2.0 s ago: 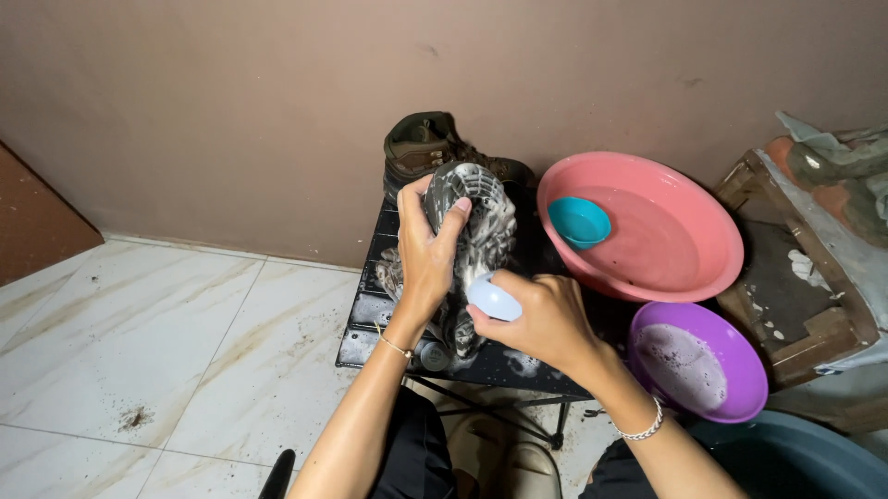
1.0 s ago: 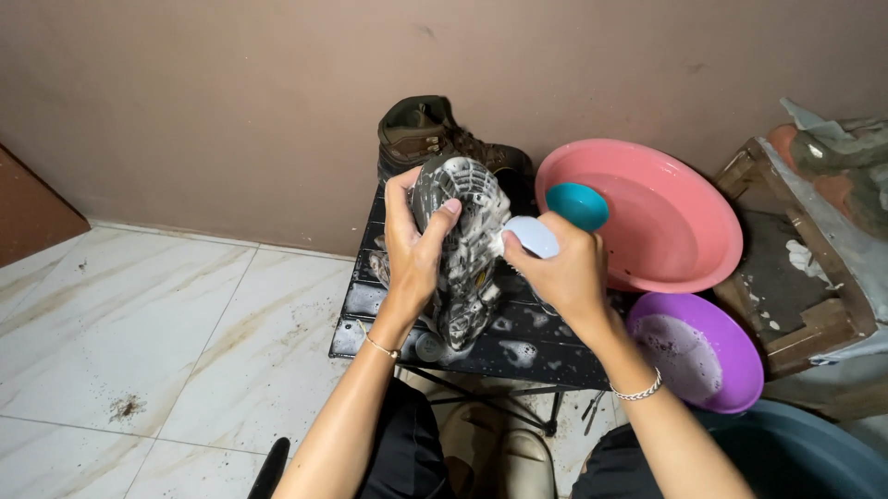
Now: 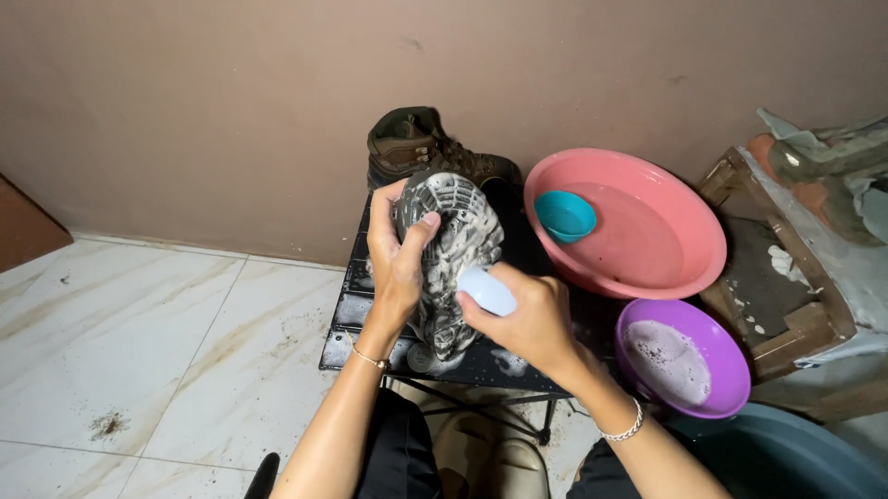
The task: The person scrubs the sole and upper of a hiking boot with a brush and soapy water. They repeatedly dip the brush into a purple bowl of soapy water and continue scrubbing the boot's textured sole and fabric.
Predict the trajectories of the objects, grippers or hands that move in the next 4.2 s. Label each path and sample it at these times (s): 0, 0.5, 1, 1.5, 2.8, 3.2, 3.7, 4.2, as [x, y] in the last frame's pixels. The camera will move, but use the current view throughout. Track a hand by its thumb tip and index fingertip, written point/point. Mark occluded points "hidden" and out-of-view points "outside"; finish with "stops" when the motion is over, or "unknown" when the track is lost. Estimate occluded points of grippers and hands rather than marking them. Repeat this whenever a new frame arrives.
hiking boot with dark treaded sole: [450, 258] [446, 261] [448, 258] [462, 249] [469, 247] [482, 242] [481, 242] [485, 236]
pale blue scrub brush: [487, 291] [537, 224] [620, 285] [633, 280] [538, 328] [575, 333] stops
small teal bowl: [565, 215] [565, 215] [565, 215] [565, 215] [565, 215] [565, 215] [567, 214] [606, 149]
left hand: [433, 215]/[418, 186] [429, 219]/[415, 190] [425, 213]/[408, 182] [443, 207]/[424, 177] [448, 188]/[425, 165] [465, 181]/[439, 161] [464, 185]/[436, 165] [480, 176]/[448, 156]
right hand: [457, 294]/[488, 293] [516, 214]/[538, 227] [591, 294]/[613, 290] [613, 292]/[633, 290] [535, 342]/[552, 328] [564, 289]/[576, 273] [564, 239]/[572, 229] [581, 192]/[608, 177]

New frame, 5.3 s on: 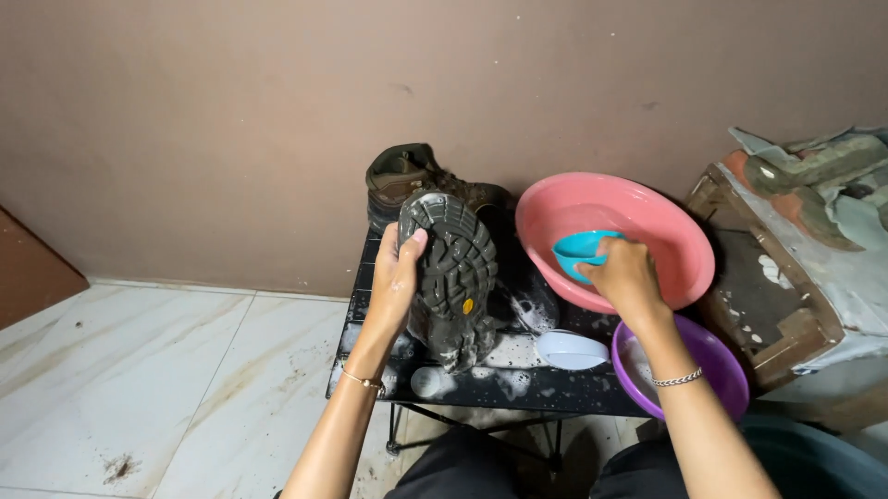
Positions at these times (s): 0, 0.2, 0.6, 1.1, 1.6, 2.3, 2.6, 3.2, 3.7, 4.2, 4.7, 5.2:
hiking boot with dark treaded sole: [450, 277] [443, 283] [429, 283] [430, 280] [443, 279] [446, 277] [443, 277] [464, 270] [469, 268] [466, 272] [453, 265] [456, 264]
pale blue scrub brush: [572, 351] [572, 351] [551, 349] [534, 287] [508, 265] [517, 266] [511, 273] [527, 255] [519, 238] [519, 245] [479, 277] [476, 288]
small teal bowl: [587, 254] [579, 270] [608, 238] stops
left hand: [422, 228]/[427, 234] [407, 237]/[416, 235] [388, 241]/[402, 237] [391, 233]/[403, 241] [419, 232]/[419, 243] [423, 231]/[424, 235] [415, 233]/[419, 236] [449, 228]/[440, 227] [456, 222]/[452, 224] [445, 231]/[445, 227] [421, 229]/[432, 228] [435, 229]/[436, 229]
right hand: [585, 265]/[599, 256] [581, 285]/[591, 273] [558, 369]/[556, 323] [513, 299]/[542, 287] [492, 281]/[511, 272] [493, 275]/[528, 279] [486, 278]/[523, 282] [510, 268]/[529, 260] [486, 260]/[507, 247] [484, 259]/[513, 255] [460, 283]/[484, 289] [457, 294]/[482, 295]

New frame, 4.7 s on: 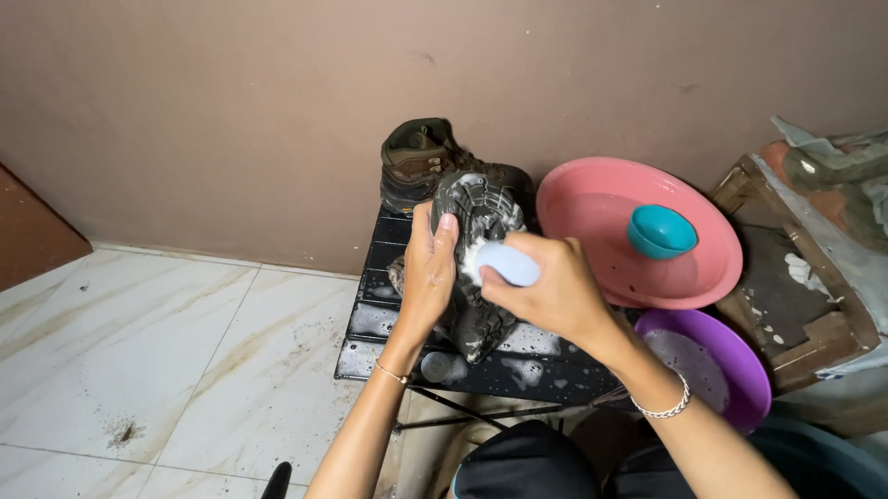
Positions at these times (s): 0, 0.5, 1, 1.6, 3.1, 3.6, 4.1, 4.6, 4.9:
pale blue scrub brush: [505, 263] [501, 275] [517, 296] [516, 287] [506, 302] [499, 310] [509, 298] [534, 269] [531, 273]
left hand: [447, 209]/[455, 208] [460, 210]/[459, 210] [489, 235]/[456, 207] [499, 228]/[467, 202] [499, 225]/[467, 202] [498, 225]/[467, 201] stops
right hand: [485, 269]/[510, 277] [481, 280]/[507, 282] [498, 301]/[521, 299] [494, 285]/[515, 288] [481, 305]/[507, 304] [474, 313]/[498, 309] [483, 303]/[506, 295] [512, 261]/[529, 274] [507, 272]/[528, 279]

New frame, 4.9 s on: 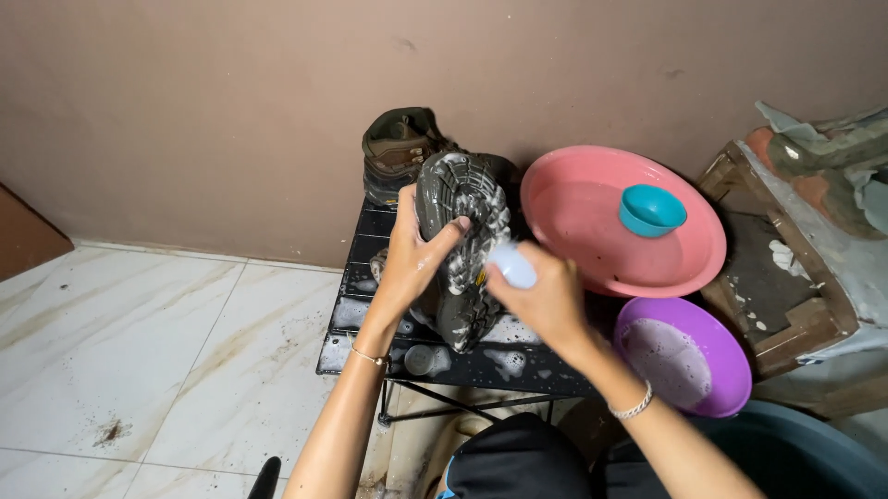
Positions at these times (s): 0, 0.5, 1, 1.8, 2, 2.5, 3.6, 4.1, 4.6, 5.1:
hiking boot with dark treaded sole: [463, 245] [461, 246] [456, 248] [458, 244] [457, 245] [453, 248] [455, 253] [452, 253] stops
pale blue scrub brush: [512, 265] [519, 263] [483, 307] [499, 292] [494, 296] [505, 280] [519, 262] [522, 262] [505, 258] [507, 245]
left hand: [470, 218]/[441, 192] [464, 222]/[435, 193] [458, 220]/[432, 196] [458, 217]/[429, 193] [458, 219]/[428, 193] [449, 225]/[418, 201] [457, 232]/[423, 199] [455, 239]/[424, 206] [457, 240]/[425, 204] [447, 241]/[416, 205]
right hand: [488, 263]/[510, 271] [498, 259]/[521, 269] [459, 309]/[482, 315] [480, 296]/[505, 296] [479, 307]/[503, 302] [488, 282]/[514, 292] [499, 261]/[529, 276] [508, 247]/[525, 266] [486, 255]/[508, 274] [488, 239]/[504, 264]

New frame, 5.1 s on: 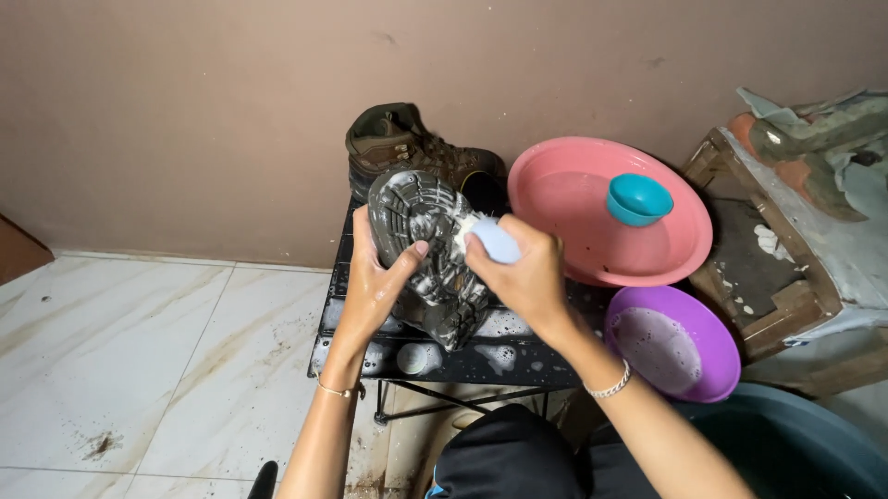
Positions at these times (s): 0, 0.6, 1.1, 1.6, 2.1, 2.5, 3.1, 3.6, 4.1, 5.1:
hiking boot with dark treaded sole: [431, 255] [435, 252] [435, 247] [441, 247] [454, 239] [467, 229] stops
pale blue scrub brush: [491, 240] [487, 239] [491, 275] [488, 283] [630, 296] [598, 286] [495, 270] [482, 288] stops
left hand: [430, 239]/[397, 204] [433, 235]/[404, 203] [431, 232]/[403, 198] [442, 229]/[410, 196] [477, 269]/[424, 203] [482, 251]/[447, 196] [492, 251]/[461, 210] stops
right hand: [472, 235]/[489, 260] [463, 235]/[488, 252] [474, 277]/[504, 286] [467, 281]/[500, 293] [603, 303]/[622, 305] [584, 301]/[600, 295] [477, 278]/[495, 267] [463, 299]/[481, 290] [463, 315]/[481, 306] [468, 310]/[488, 309]

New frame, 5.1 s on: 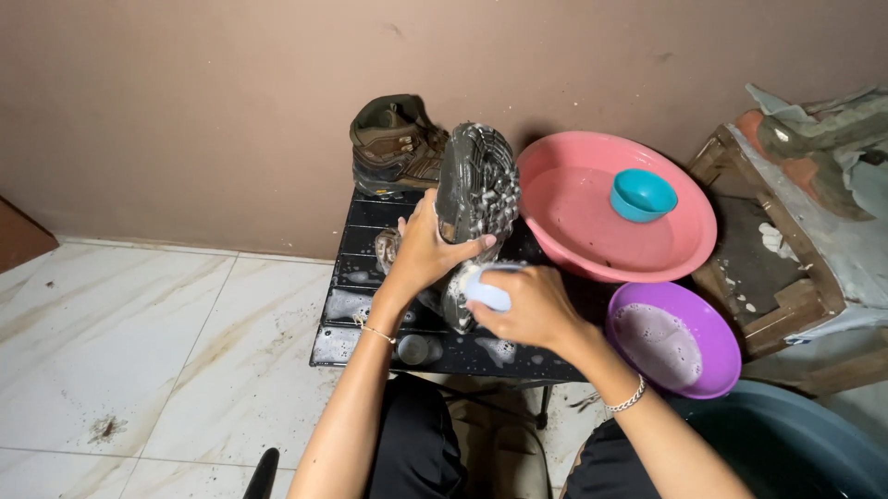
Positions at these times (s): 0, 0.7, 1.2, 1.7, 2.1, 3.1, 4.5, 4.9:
hiking boot with dark treaded sole: [476, 220] [476, 220] [476, 221] [473, 222] [475, 222] [419, 225] [472, 232] [471, 233]
pale blue scrub brush: [488, 287] [507, 266] [490, 279] [488, 283] [480, 283] [656, 330] [514, 285] [494, 304]
left hand: [498, 241]/[460, 202] [496, 241]/[456, 204] [493, 243]/[457, 203] [485, 241]/[454, 204] [486, 243]/[454, 205] [424, 229]/[388, 205] [483, 247]/[450, 209] [485, 242]/[450, 210]
right hand: [472, 302]/[492, 303] [492, 281]/[510, 280] [484, 310]/[495, 311] [488, 312]/[493, 309] [471, 316]/[486, 315] [631, 333]/[648, 322] [490, 291]/[513, 290] [475, 318]/[497, 316]

